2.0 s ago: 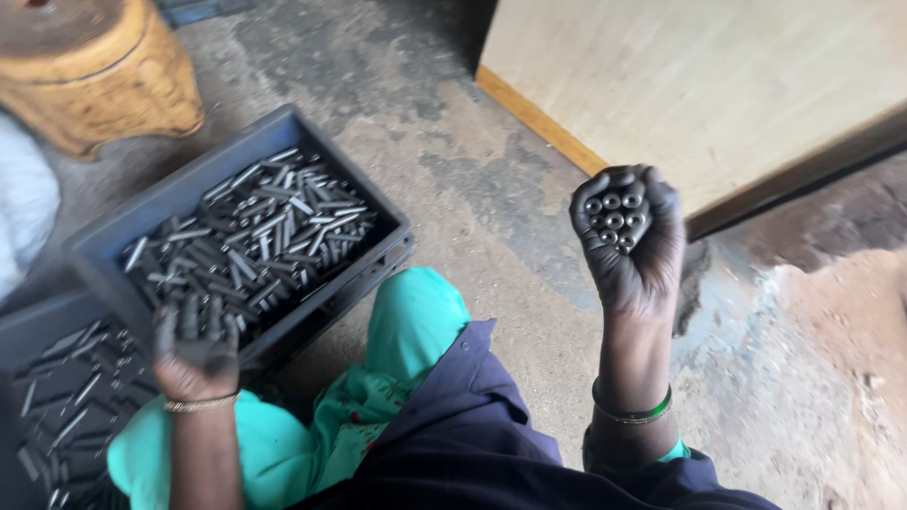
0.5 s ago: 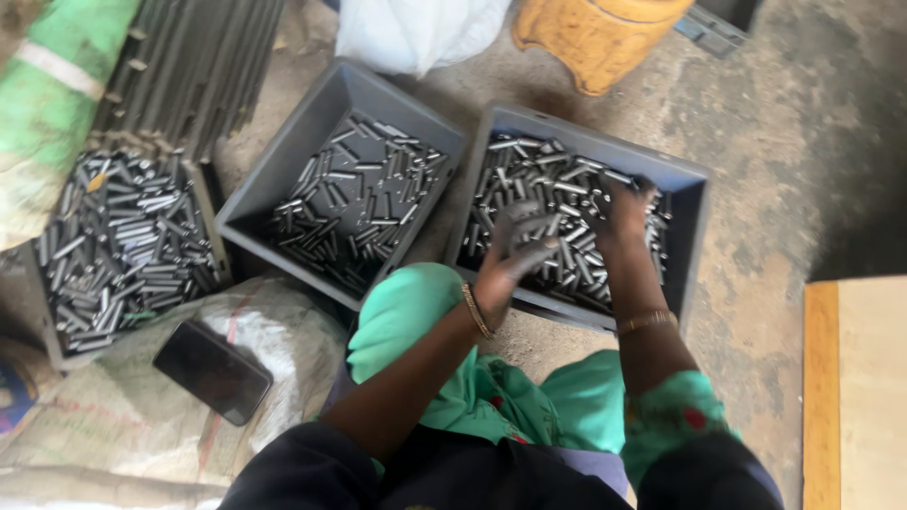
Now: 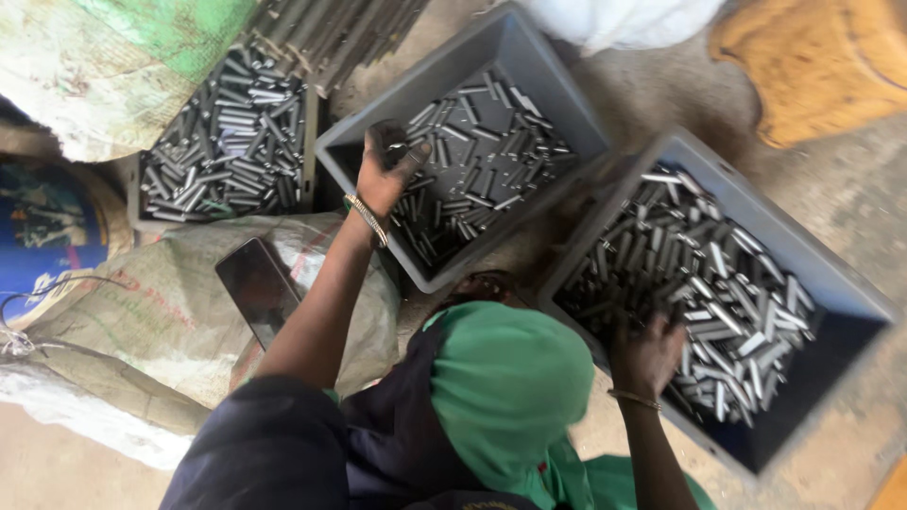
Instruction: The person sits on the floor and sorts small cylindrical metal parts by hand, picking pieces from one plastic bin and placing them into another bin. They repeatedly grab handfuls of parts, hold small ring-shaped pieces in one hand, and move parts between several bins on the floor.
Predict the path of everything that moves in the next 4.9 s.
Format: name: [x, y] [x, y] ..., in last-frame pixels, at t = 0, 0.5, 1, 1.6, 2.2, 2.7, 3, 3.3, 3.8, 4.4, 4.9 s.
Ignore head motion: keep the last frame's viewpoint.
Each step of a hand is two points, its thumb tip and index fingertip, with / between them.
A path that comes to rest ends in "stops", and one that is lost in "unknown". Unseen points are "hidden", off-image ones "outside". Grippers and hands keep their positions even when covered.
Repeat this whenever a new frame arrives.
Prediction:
left hand: [430, 147]/[402, 117] [423, 185]/[365, 155] [481, 238]/[447, 201] [477, 225]/[426, 187] [469, 237]/[447, 190] [473, 236]/[445, 189] [473, 224]/[466, 186] [484, 237]/[468, 194] [481, 232]/[473, 194] [473, 224]/[472, 194] [473, 222]/[476, 205]
right hand: [619, 315]/[656, 301] [633, 362]/[653, 348] [640, 360]/[656, 340] [639, 359]/[655, 346] [635, 357]/[648, 344] stops

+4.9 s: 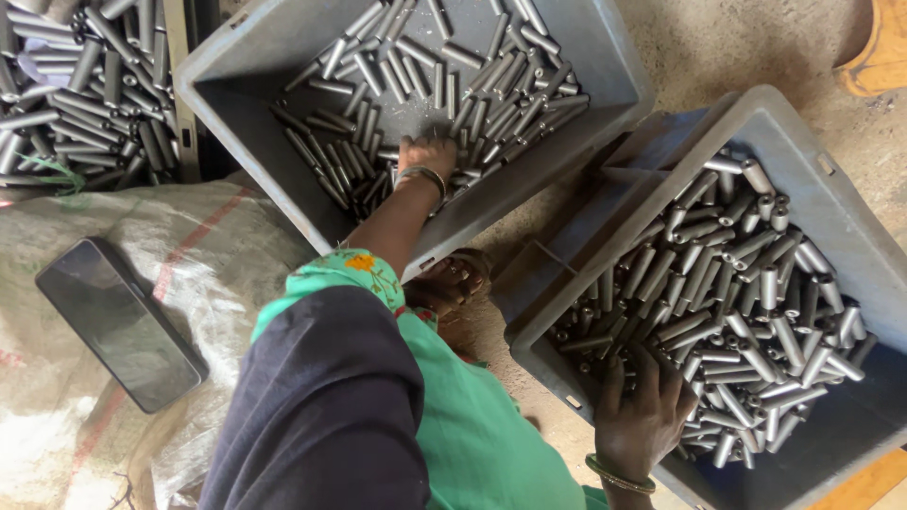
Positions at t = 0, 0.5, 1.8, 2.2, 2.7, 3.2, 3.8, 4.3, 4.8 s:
bunch of short metal tubes: hidden [431, 147] [647, 509] outside [639, 488] [613, 474] outside outside outside
left hand: [442, 165]/[448, 142] [437, 173]/[443, 151] outside/[684, 499] outside [641, 476]/[647, 438] outside/[615, 445] [685, 435]/[708, 464] [764, 493]/outside [679, 229]/[678, 237]
right hand: [618, 362]/[636, 347] [618, 356]/[633, 340] outside outside outside [636, 476]/[634, 445] outside outside outside

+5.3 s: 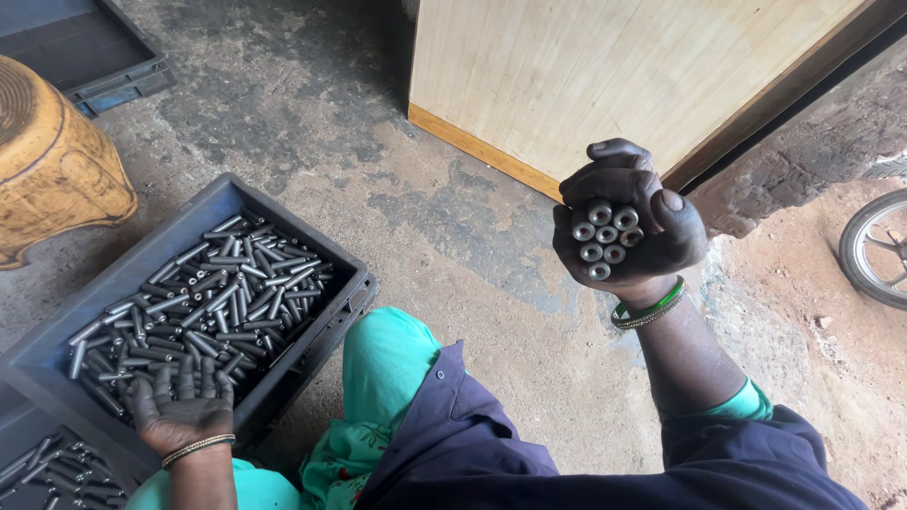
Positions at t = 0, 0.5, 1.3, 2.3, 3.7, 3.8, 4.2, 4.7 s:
bunch of short metal tubes: [605, 237] [627, 248] [593, 221] [414, 272] hidden hidden hidden hidden
left hand: [133, 381]/[167, 362] [130, 387]/[159, 366] [132, 384]/[158, 370] [132, 389]/[141, 372] outside outside outside [239, 487]/outside
right hand: [638, 214]/[584, 200] [607, 234]/[636, 205] [617, 197]/[634, 167] [407, 246]/[406, 245] [301, 325]/[292, 301] [301, 329]/[289, 307] [296, 337]/[281, 318] [302, 332]/[290, 313]

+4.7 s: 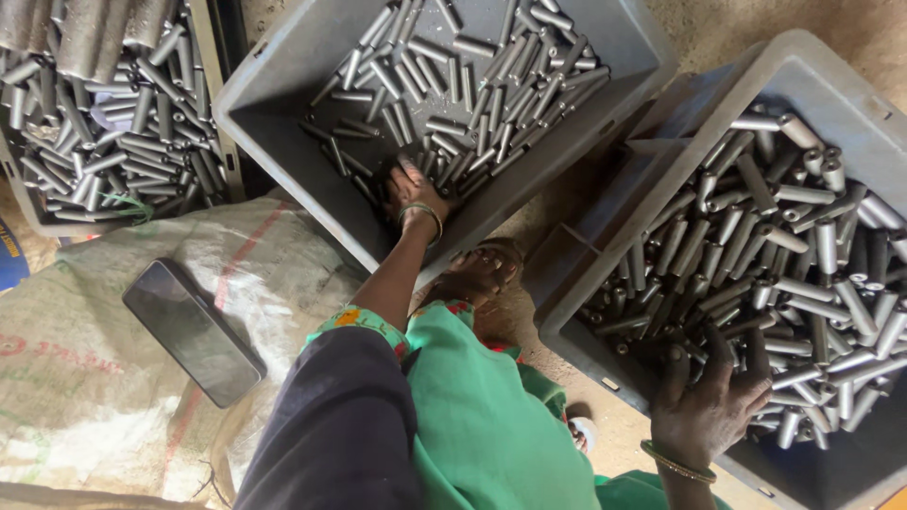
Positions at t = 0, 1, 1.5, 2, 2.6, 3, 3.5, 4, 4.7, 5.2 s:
bunch of short metal tubes: hidden hidden hidden [400, 157] [402, 142] [427, 110] [748, 417] [739, 465] [755, 443] [775, 462]
left hand: [463, 198]/[399, 157] [437, 202]/[421, 155] [431, 193]/[420, 148] [417, 171]/[392, 128] [410, 130]/[410, 114] [446, 96]/[450, 79] [806, 474]/[830, 406] [775, 463]/[774, 417] [778, 435]/[786, 376] [805, 370]/[731, 288]
right hand: [678, 350]/[711, 332] [673, 344]/[699, 332] [673, 344]/[699, 330] [672, 341]/[696, 329] [671, 332]/[694, 319] [660, 309]/[690, 295] [670, 448]/[900, 392] [663, 481]/[889, 502] outside [772, 383]/[738, 328]

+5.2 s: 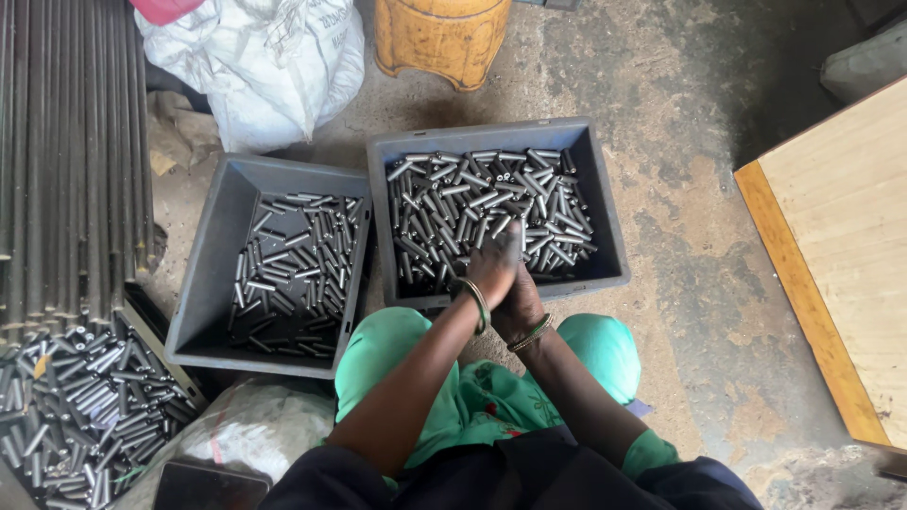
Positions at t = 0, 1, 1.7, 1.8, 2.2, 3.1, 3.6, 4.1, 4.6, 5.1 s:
bunch of short metal tubes: [505, 261] [504, 251] [503, 257] [503, 256] [510, 259] [514, 266] [771, 334] outside outside outside
left hand: [513, 227]/[494, 232] [421, 205]/[484, 183] [424, 203]/[485, 175] [427, 199]/[488, 172] [436, 201]/[498, 177] [448, 202]/[510, 180] [413, 188]/[458, 182] [385, 184]/[412, 181] [377, 186]/[397, 186] [378, 191]/[395, 189]
right hand: [514, 244]/[486, 238] [465, 255]/[512, 217] [462, 261]/[525, 219] [460, 261]/[525, 216] [478, 258]/[537, 217] [482, 266]/[531, 237] [718, 294]/[849, 316] outside outside outside

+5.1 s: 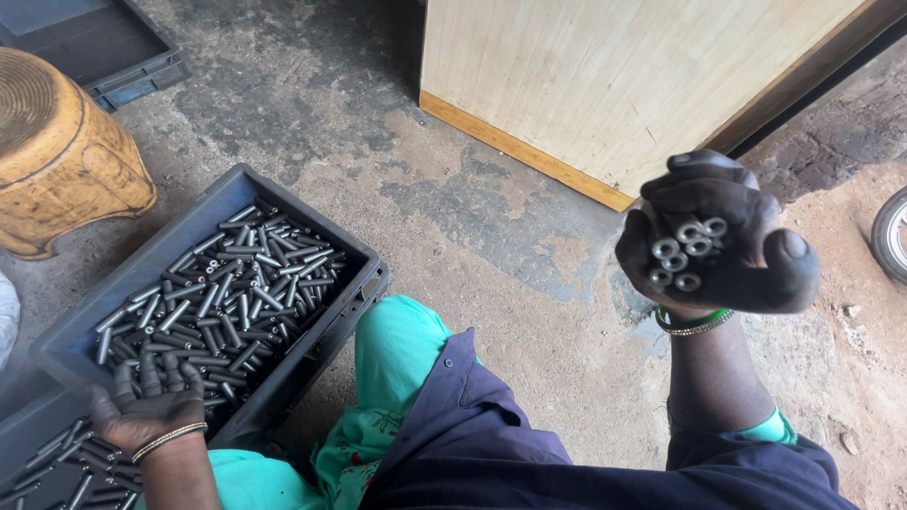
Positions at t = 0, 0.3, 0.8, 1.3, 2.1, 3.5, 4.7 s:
bunch of short metal tubes: [685, 252] [671, 262] [667, 250] [676, 274] [527, 233] hidden hidden
left hand: [82, 385]/[119, 360] [80, 387]/[117, 361] [77, 390]/[114, 364] [77, 392]/[116, 368] [63, 399]/[107, 371] [65, 397]/[85, 376] [226, 458]/outside
right hand: [631, 223]/[678, 205] [626, 223]/[675, 205] [616, 220]/[674, 201] [617, 257]/[670, 232] [545, 197]/[553, 182] [289, 221]/[291, 190] [256, 377]/[234, 350]

